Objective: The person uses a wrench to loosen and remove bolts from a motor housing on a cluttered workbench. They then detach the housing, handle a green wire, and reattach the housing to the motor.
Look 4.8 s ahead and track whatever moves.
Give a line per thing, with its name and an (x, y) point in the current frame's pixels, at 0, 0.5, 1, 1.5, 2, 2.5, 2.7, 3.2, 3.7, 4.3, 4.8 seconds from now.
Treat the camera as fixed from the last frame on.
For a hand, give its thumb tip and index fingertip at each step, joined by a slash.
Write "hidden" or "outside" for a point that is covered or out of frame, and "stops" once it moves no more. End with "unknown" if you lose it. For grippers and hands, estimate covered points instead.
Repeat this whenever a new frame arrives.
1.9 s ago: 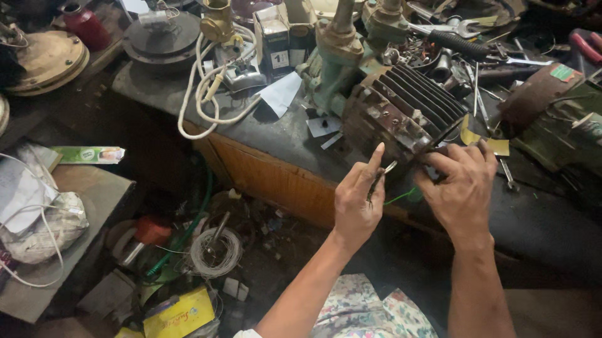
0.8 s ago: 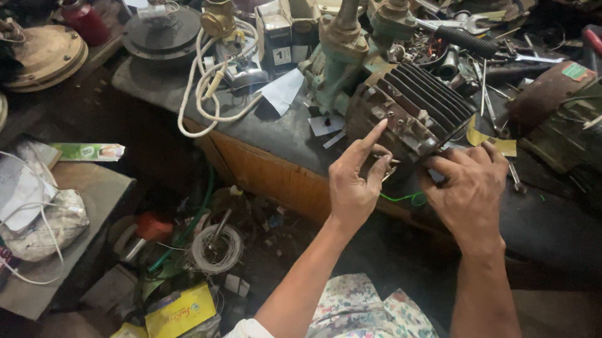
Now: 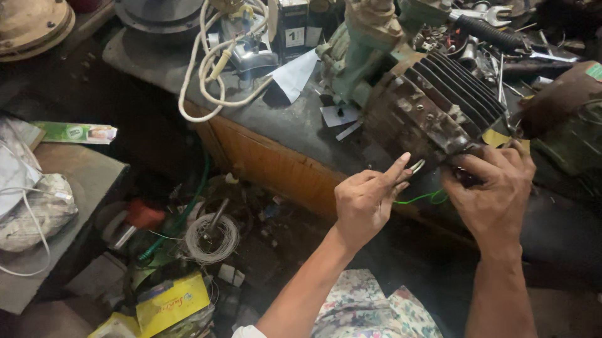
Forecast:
left hand: (405, 181)/(407, 152) (403, 183)/(406, 158) (408, 183)/(401, 151) (408, 187)/(395, 160) (417, 187)/(403, 160) (412, 183)/(399, 160) (411, 180)/(399, 154) (403, 170)/(399, 151) (430, 133)/(441, 109) (428, 143)/(438, 117) (416, 169)/(417, 137)
right hand: (444, 170)/(453, 164) (451, 170)/(458, 164) (463, 177)/(466, 165) (516, 191)/(515, 181) (493, 164)/(508, 163) (516, 161)/(517, 171) (513, 165)/(521, 168) (537, 171)/(545, 174) (536, 166)/(540, 171) (527, 175)/(525, 175) (472, 160)/(487, 152)

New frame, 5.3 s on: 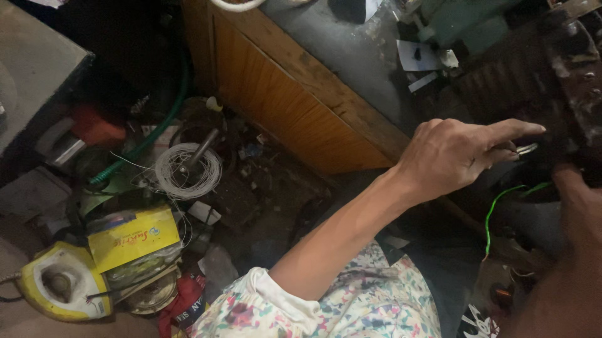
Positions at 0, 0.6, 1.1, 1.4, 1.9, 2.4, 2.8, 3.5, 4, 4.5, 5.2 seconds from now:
bunch of white lead wires: (527, 148) (501, 154) (485, 144) (480, 137) (490, 128) (513, 131) (512, 131) (510, 135) (499, 134) stops
left hand: (516, 157)/(540, 125) (501, 167)/(524, 121) (489, 144)/(516, 103) (485, 137)/(508, 92) (490, 130)/(515, 76) (494, 126)/(575, 73) (502, 123)/(565, 72) (502, 131)/(559, 73) (495, 131)/(543, 73) (496, 133)/(538, 78) (496, 137)/(547, 76)
right hand: (558, 164)/(556, 168) (522, 173)/(536, 165) (519, 152)/(539, 141) (537, 156)/(555, 145) (569, 144)/(567, 145) (570, 146)/(566, 148) (556, 146)/(565, 147) (553, 150)/(560, 152) (566, 149)/(555, 143) (561, 142)/(549, 136) (527, 146)/(539, 143)

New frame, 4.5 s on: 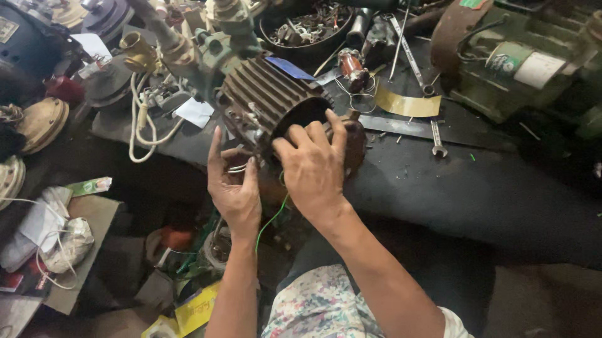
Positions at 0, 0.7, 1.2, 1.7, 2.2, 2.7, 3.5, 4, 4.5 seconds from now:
bunch of white lead wires: (237, 169) (242, 168) (246, 175) (241, 177) (239, 178) (244, 175) (242, 175) (237, 175) (230, 180)
short green wire: hidden hidden hidden hidden hidden (246, 170) (242, 174) (235, 177) (231, 182)
left hand: (254, 161)/(218, 129) (257, 163)/(220, 125) (259, 171)/(225, 137) (255, 171)/(205, 141) (252, 173)/(201, 146) (246, 173)/(195, 146) (239, 180)/(194, 153) (234, 186)/(195, 164) (229, 196)/(202, 183)
right hand: (281, 146)/(279, 144) (280, 156)/(280, 151) (274, 158)/(283, 156) (273, 166)/(270, 149) (272, 161)/(278, 158) (263, 181)/(274, 161) (270, 177)/(280, 170) (269, 176)/(278, 161) (279, 170)/(279, 148)

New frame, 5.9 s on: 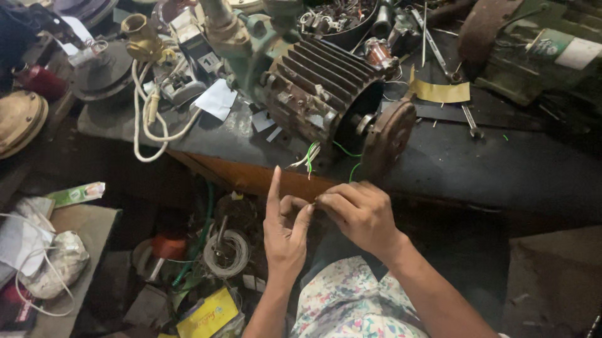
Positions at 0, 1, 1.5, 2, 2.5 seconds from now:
long green wire: (353, 173) (344, 144) (345, 146) (332, 164) (337, 163)
left hand: (309, 208)/(275, 169) (316, 151)/(282, 109) (308, 149)/(275, 108) (309, 155)/(281, 116) (306, 161)/(282, 119)
right hand: (324, 206)/(325, 199) (350, 165)/(348, 153) (349, 165)/(345, 155) (334, 174)/(342, 169) (344, 182)/(344, 173)

